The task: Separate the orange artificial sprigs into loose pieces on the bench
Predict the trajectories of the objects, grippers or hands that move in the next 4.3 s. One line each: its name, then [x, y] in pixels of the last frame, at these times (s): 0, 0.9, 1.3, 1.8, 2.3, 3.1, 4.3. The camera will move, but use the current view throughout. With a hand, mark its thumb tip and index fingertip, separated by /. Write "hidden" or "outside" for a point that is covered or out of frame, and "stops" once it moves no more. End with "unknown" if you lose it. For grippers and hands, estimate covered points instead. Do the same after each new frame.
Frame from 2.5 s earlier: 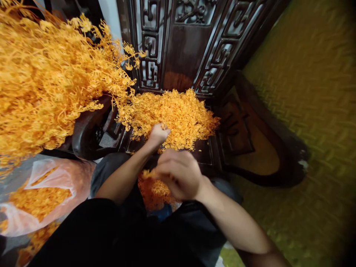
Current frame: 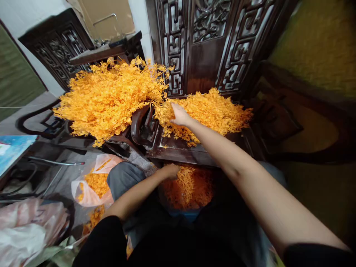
orange artificial sprig: [165, 116] [184, 125] [207, 132] [259, 128] [222, 143] [203, 141] [206, 136]
left hand: [179, 177]/[180, 174] [166, 109]/[167, 112] [155, 100]/[156, 99] [171, 98]/[165, 94] [212, 138]/[221, 123] [205, 124]/[197, 134] [208, 131]/[215, 122]
right hand: [171, 121]/[171, 104] [174, 113]/[184, 114] [192, 115]/[205, 123] [275, 116]/[284, 124] [210, 126]/[212, 127] [208, 128]/[208, 126] [207, 116]/[220, 108]

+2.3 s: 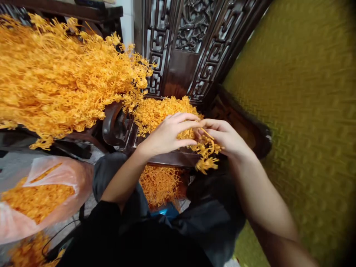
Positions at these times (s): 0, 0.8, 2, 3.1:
orange artificial sprig: [205, 148] [184, 144] [188, 139] [174, 142]
left hand: [197, 143]/[206, 130] [186, 128]/[178, 137] [188, 135]/[194, 128] [185, 133]/[183, 135]
right hand: [196, 131]/[196, 133] [191, 132]/[190, 131] [193, 122]/[202, 116] [191, 129]/[185, 128]

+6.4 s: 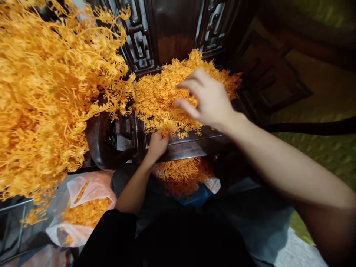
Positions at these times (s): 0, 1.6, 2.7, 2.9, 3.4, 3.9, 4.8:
orange artificial sprig: [167, 130] [164, 139] [166, 137] [167, 137] [165, 137] [164, 138] [149, 140]
left hand: [170, 132]/[170, 137] [166, 137]/[160, 143] unknown
right hand: [175, 107]/[173, 89] [211, 74]/[208, 73] [182, 84]/[185, 75] [167, 116]/[162, 103] [195, 88]/[189, 90] [170, 104]/[179, 106] [205, 65]/[210, 77]

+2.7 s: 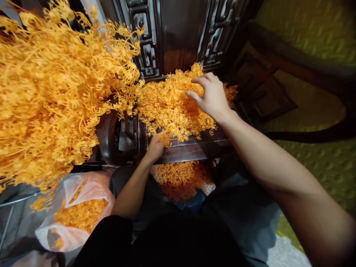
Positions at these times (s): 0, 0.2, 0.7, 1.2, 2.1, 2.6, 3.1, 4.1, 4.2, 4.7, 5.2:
orange artificial sprig: [169, 138] [169, 138] [168, 137] [167, 138] [154, 139] [149, 135] [146, 137] [154, 136] [157, 135] [143, 134] [157, 136]
right hand: [186, 91]/[189, 83] [173, 117]/[168, 106] [198, 95]/[193, 96] [175, 107]/[182, 110] [207, 76]/[211, 86] [192, 86]/[197, 99] [194, 81]/[194, 95] [175, 123]/[178, 131] [170, 127]/[176, 137] [205, 96]/[210, 102] [185, 99]/[192, 76]

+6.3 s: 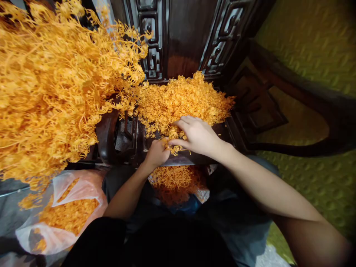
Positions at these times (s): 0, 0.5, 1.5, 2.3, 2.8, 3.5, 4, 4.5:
orange artificial sprig: [172, 144] [175, 146] [169, 145] [158, 137] [161, 138] [156, 140] [152, 136] [164, 139]
left hand: [168, 148]/[169, 151] [173, 147]/[170, 152] [177, 146]/[168, 152] [159, 139]/[151, 152] [167, 145]/[157, 154] [166, 143]/[155, 152] [165, 133]/[157, 145] unknown
right hand: [168, 139]/[174, 127] [171, 134]/[173, 130] [197, 88]/[195, 90] [176, 119]/[180, 118] [171, 142]/[172, 140] [215, 85]/[216, 97] [191, 103]/[191, 105] [163, 129]/[171, 133]

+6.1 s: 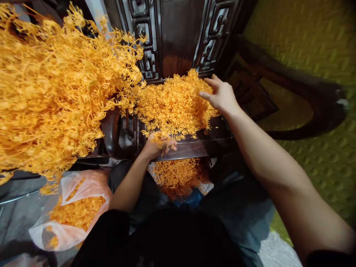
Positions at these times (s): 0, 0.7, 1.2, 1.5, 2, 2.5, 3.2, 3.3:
orange artificial sprig: [162, 139] [170, 138] [178, 136] [181, 136] [174, 135] [180, 141] [175, 146] [175, 146]
left hand: [177, 141]/[174, 143] [182, 140]/[177, 146] [188, 146]/[182, 152] [184, 138]/[180, 148] [164, 124]/[164, 132] [176, 131]/[171, 133] [178, 139]/[177, 146] [177, 137]/[177, 144]
right hand: [198, 92]/[202, 84] [183, 146]/[184, 143] [184, 136]/[187, 139] [181, 135]/[183, 137] [182, 142]/[183, 144] [173, 138]/[174, 130] [198, 102]/[205, 100] [202, 101]/[208, 97]

